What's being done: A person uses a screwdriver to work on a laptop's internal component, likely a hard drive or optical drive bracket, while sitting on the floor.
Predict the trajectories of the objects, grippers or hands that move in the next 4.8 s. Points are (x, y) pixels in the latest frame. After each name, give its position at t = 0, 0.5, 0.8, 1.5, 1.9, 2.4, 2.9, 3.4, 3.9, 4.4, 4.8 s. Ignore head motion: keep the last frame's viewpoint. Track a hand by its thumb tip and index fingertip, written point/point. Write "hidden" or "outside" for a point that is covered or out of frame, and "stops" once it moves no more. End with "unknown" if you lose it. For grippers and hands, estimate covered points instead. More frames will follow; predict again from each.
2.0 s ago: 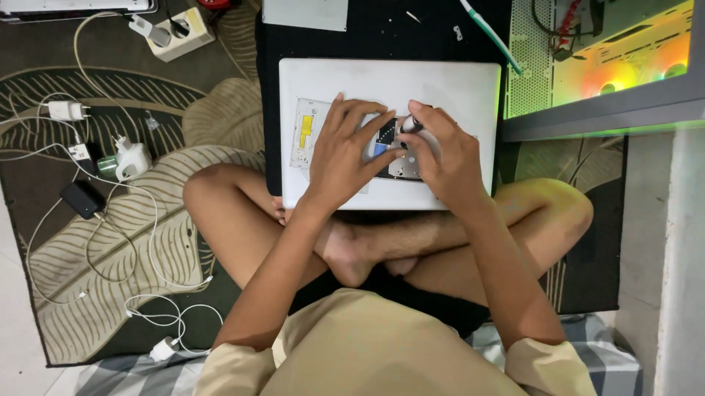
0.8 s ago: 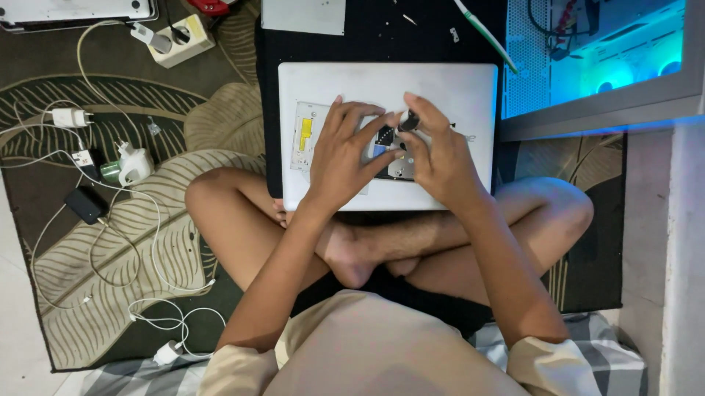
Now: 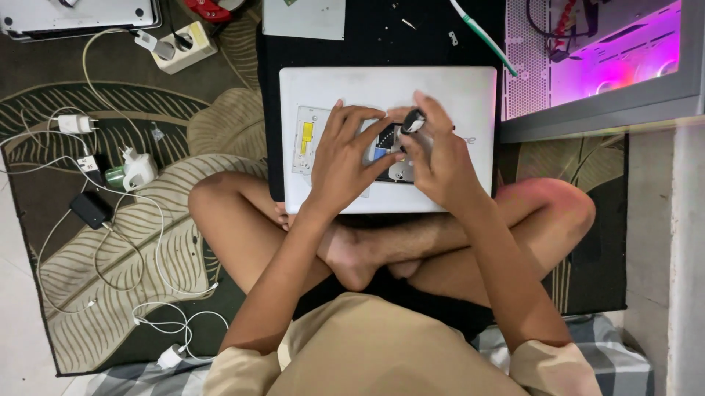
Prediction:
black and white screwdriver: (413, 121) (413, 129) (411, 128) (411, 128) (410, 130) (409, 130) (411, 130) (463, 26) outside stops
left hand: (402, 157)/(391, 121) (400, 158)/(392, 119) (399, 157)/(393, 119) (401, 158)/(393, 120) (400, 159)/(393, 121) (402, 158)/(393, 120) (400, 157)/(392, 119) (403, 150)/(394, 116) (394, 139)/(391, 118) stops
right hand: (401, 139)/(417, 98) (398, 142)/(419, 102) (395, 142)/(418, 103) (397, 143)/(424, 102) (401, 144)/(419, 111) (406, 142)/(415, 109) (406, 142)/(418, 108) (432, 49)/outside outside outside outside

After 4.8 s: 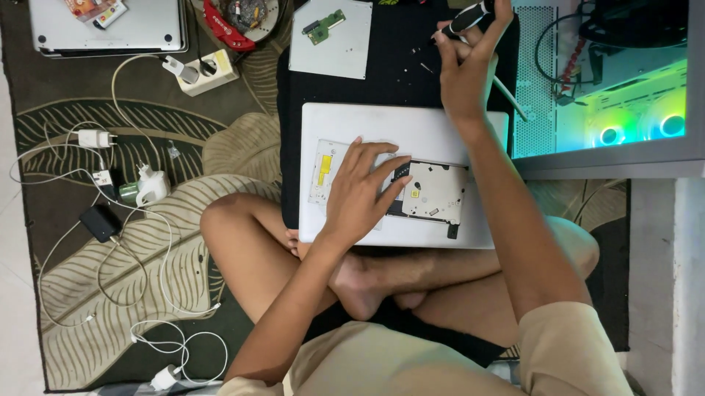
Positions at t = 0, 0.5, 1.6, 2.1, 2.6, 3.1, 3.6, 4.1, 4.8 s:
black and white screwdriver: (463, 21) (492, 93) (474, 180) (475, 193) (447, 212) (434, 210) stops
left hand: (408, 177)/(407, 158) (412, 184)/(405, 150) (420, 196)/(419, 191) (416, 192)/(422, 172) (418, 195)/(424, 168) stops
right hand: (444, 34)/(499, 0) (455, 116)/(548, 76) (454, 185)/(526, 158) (459, 196)/(537, 177) (435, 220)/(475, 202) (431, 218)/(445, 192) (418, 219)/(427, 199) (411, 221)/(425, 197) (413, 224)/(434, 196)

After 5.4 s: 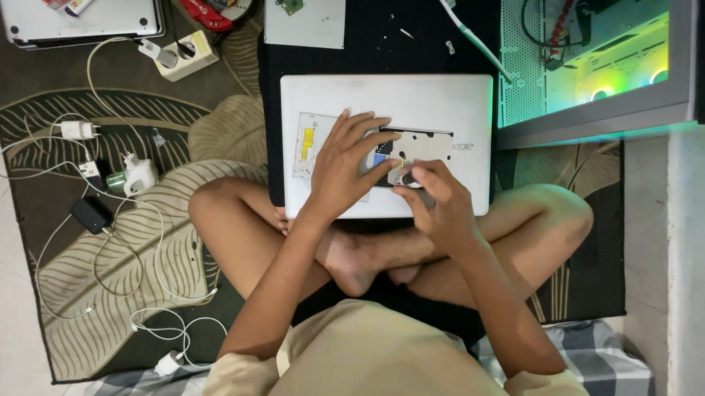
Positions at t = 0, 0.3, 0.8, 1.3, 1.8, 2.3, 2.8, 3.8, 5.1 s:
black and white screwdriver: (411, 178) (412, 180) (415, 176) (414, 178) (414, 176) (533, 146) (507, 148) stops
left hand: (399, 163)/(400, 137) (400, 163)/(401, 138) (401, 164)/(401, 138) (401, 164)/(401, 139) (400, 164)/(401, 138) (399, 161)/(401, 140) (391, 151)/(404, 138) (400, 161)/(397, 120) (402, 169)/(399, 135)
right hand: (400, 187)/(417, 162) (396, 187)/(419, 163) (402, 188)/(423, 159) (405, 189)/(420, 167) (407, 185)/(422, 165) (514, 150)/(592, 132) (500, 155)/(564, 138) (493, 151)/(561, 135) (494, 153)/(562, 138)

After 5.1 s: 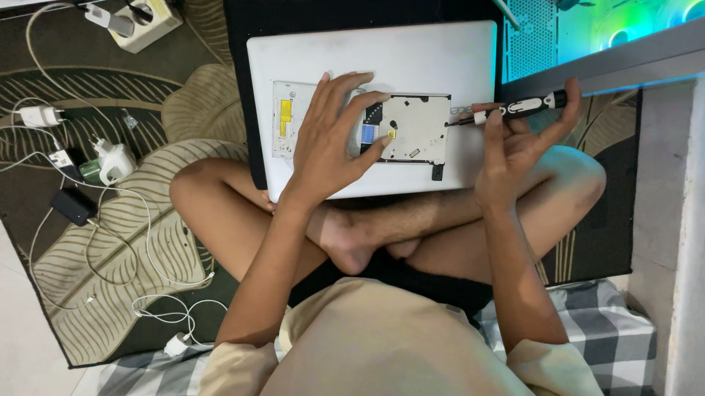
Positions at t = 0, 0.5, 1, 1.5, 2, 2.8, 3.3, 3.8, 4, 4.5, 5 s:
black and white screwdriver: (513, 110) (511, 109) (511, 110) (512, 113) (507, 114) (492, 115) (499, 101) outside outside outside outside
left hand: (389, 138)/(383, 99) (383, 132)/(383, 98) (373, 127)/(382, 97) (359, 122)/(379, 94) (363, 123)/(378, 98) (378, 125)/(379, 98) (376, 118)/(377, 100) (374, 119)/(371, 102) (374, 120)/(370, 104) (373, 120)/(371, 104) (363, 114)/(364, 99)
right hand: (495, 114)/(576, 93) (494, 114)/(574, 91) (497, 113)/(571, 89) (498, 118)/(573, 94) (498, 118)/(569, 93) (477, 122)/(548, 88) (487, 103)/(566, 75) outside outside outside outside

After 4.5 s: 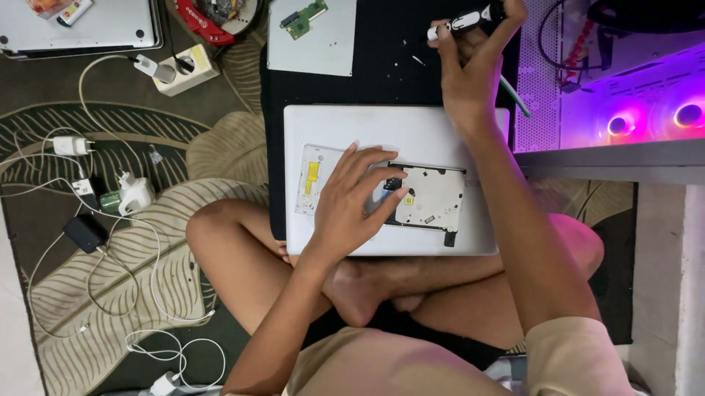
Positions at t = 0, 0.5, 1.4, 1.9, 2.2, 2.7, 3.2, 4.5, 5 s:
black and white screwdriver: (460, 23) (468, 23) (480, 22) (486, 25) (484, 28) (485, 29) (481, 22) (527, 34) (546, 221)
tiny screw: hidden (411, 43) (420, 45) (420, 44) (421, 47) (423, 45) (422, 39) (447, 48) (475, 212)
left hand: (404, 190)/(403, 176) (396, 186)/(398, 172) (416, 53)/(416, 42) (408, 49)/(411, 45) (402, 43)/(404, 35) (420, 55)/(416, 43) (420, 49)/(417, 38) (502, 372)/(539, 356) unknown
right hand: (445, 31)/(498, 0) (455, 28)/outside (461, 28)/outside (467, 29)/outside (465, 32)/(533, 1) (466, 33)/(536, 5) (466, 29)/(546, 3) (497, 34)/(592, 14) (537, 224)/(598, 207)

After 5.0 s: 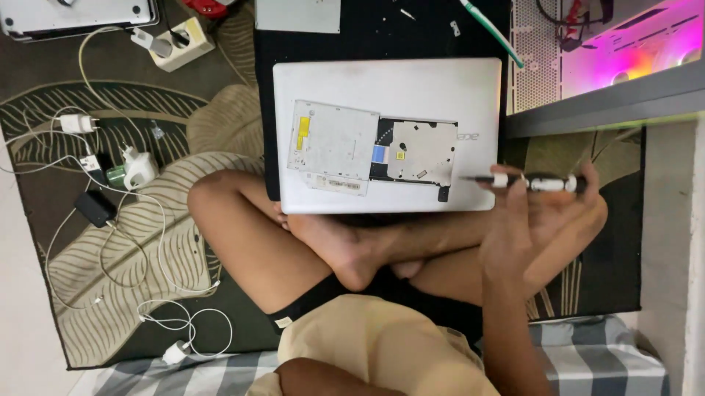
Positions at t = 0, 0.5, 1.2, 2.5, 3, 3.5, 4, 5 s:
black and white screwdriver: (529, 183) (541, 222) (528, 252) (497, 255) (507, 201) (496, 194) (467, 203) (474, 198)
tiny screw: (459, 177) (469, 218) (442, 255) hidden hidden hidden hidden hidden
right hand: (520, 186)/(580, 165) (529, 223)/(598, 204) (504, 257)/(594, 229) (476, 264)/(532, 239) (480, 205)/(559, 195) (469, 199)/(549, 185) (454, 203)/(487, 200) (462, 204)/(501, 189)

